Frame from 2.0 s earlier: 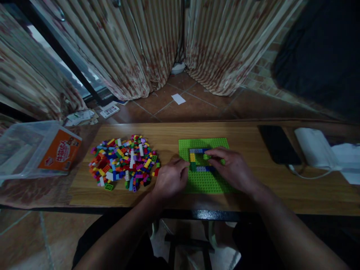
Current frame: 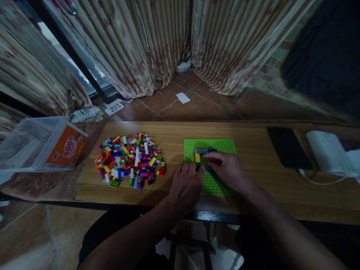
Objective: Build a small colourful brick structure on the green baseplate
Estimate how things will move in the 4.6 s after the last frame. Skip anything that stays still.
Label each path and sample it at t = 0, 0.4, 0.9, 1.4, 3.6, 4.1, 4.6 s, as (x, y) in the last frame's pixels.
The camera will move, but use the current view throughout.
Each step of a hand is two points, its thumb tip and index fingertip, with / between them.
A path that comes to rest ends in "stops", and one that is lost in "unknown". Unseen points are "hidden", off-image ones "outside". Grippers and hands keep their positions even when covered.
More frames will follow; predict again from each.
left hand: (201, 178)/(202, 168) (200, 177)/(202, 168) (202, 178)/(202, 165) (202, 179)/(206, 167) (238, 267)/(235, 264) unknown
right hand: (209, 162)/(201, 158) (209, 162)/(200, 160) (226, 143)/(225, 141) (211, 162)/(210, 165) (220, 146)/(221, 146) (174, 179)/(168, 173) (158, 177)/(159, 173)

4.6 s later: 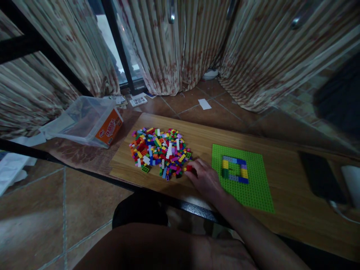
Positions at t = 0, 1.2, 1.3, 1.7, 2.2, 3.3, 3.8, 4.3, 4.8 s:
small red brick: (189, 168) (239, 172) (239, 173) (239, 173) (238, 172) hidden (240, 173) (241, 173) hidden
left hand: outside (244, 209)/(232, 208) (244, 207)/(232, 208) (240, 195)/(230, 197) (239, 196)/(230, 198) (233, 188)/(238, 173) (241, 190)/(240, 175) (239, 186)/(239, 173) (226, 173)/(226, 162)
right hand: (186, 171)/(187, 168) (243, 173)/(233, 173) (242, 171)/(233, 170) (240, 172)/(235, 171) (239, 173)/(234, 173) (245, 171)/(243, 173) (245, 172)/(242, 173) (244, 171)/(243, 173) (240, 169)/(236, 171)

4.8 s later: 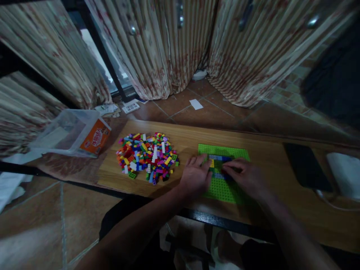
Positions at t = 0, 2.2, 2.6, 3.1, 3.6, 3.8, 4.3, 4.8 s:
small light blue brick: hidden hidden hidden hidden hidden hidden (162, 135) (233, 159)
left hand: (211, 173)/(211, 162) (182, 153)/(191, 146) (183, 150)/(194, 143) (193, 157)/(200, 144) (194, 155)/(199, 141) (192, 154)/(198, 140) (175, 144)/(182, 139) (206, 163)/(209, 162)
right hand: (224, 167)/(221, 169) (147, 147)/(146, 149) (134, 148)/(132, 147) (146, 145)/(145, 149) (136, 144)/(135, 143) (137, 145)/(136, 145) (164, 137)/(159, 133) (235, 161)/(231, 156)

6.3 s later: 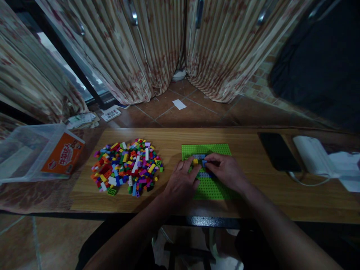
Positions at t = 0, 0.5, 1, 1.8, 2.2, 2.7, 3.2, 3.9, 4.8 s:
left hand: (198, 181)/(200, 167) (199, 182)/(201, 167) (200, 181)/(205, 167) (203, 180)/(206, 168) (203, 177)/(206, 167) stops
right hand: (206, 164)/(202, 162) (207, 162)/(202, 165) (207, 162)/(202, 163) (207, 161)/(204, 164) (208, 162)/(202, 163) (213, 159)/(210, 158) (209, 164)/(212, 163) (208, 165)/(211, 162) (208, 161)/(210, 161)

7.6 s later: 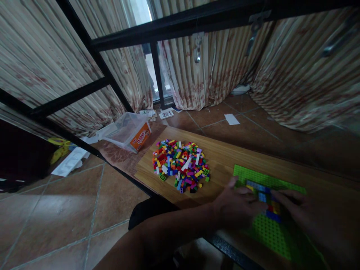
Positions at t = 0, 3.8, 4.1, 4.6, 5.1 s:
small orange brick: hidden (208, 154) (247, 176) (258, 192) (257, 192)
left hand: (259, 211)/(264, 207) (205, 153)/(208, 150) (244, 174)/(248, 174) (258, 189)/(255, 194) (259, 190)/(256, 197)

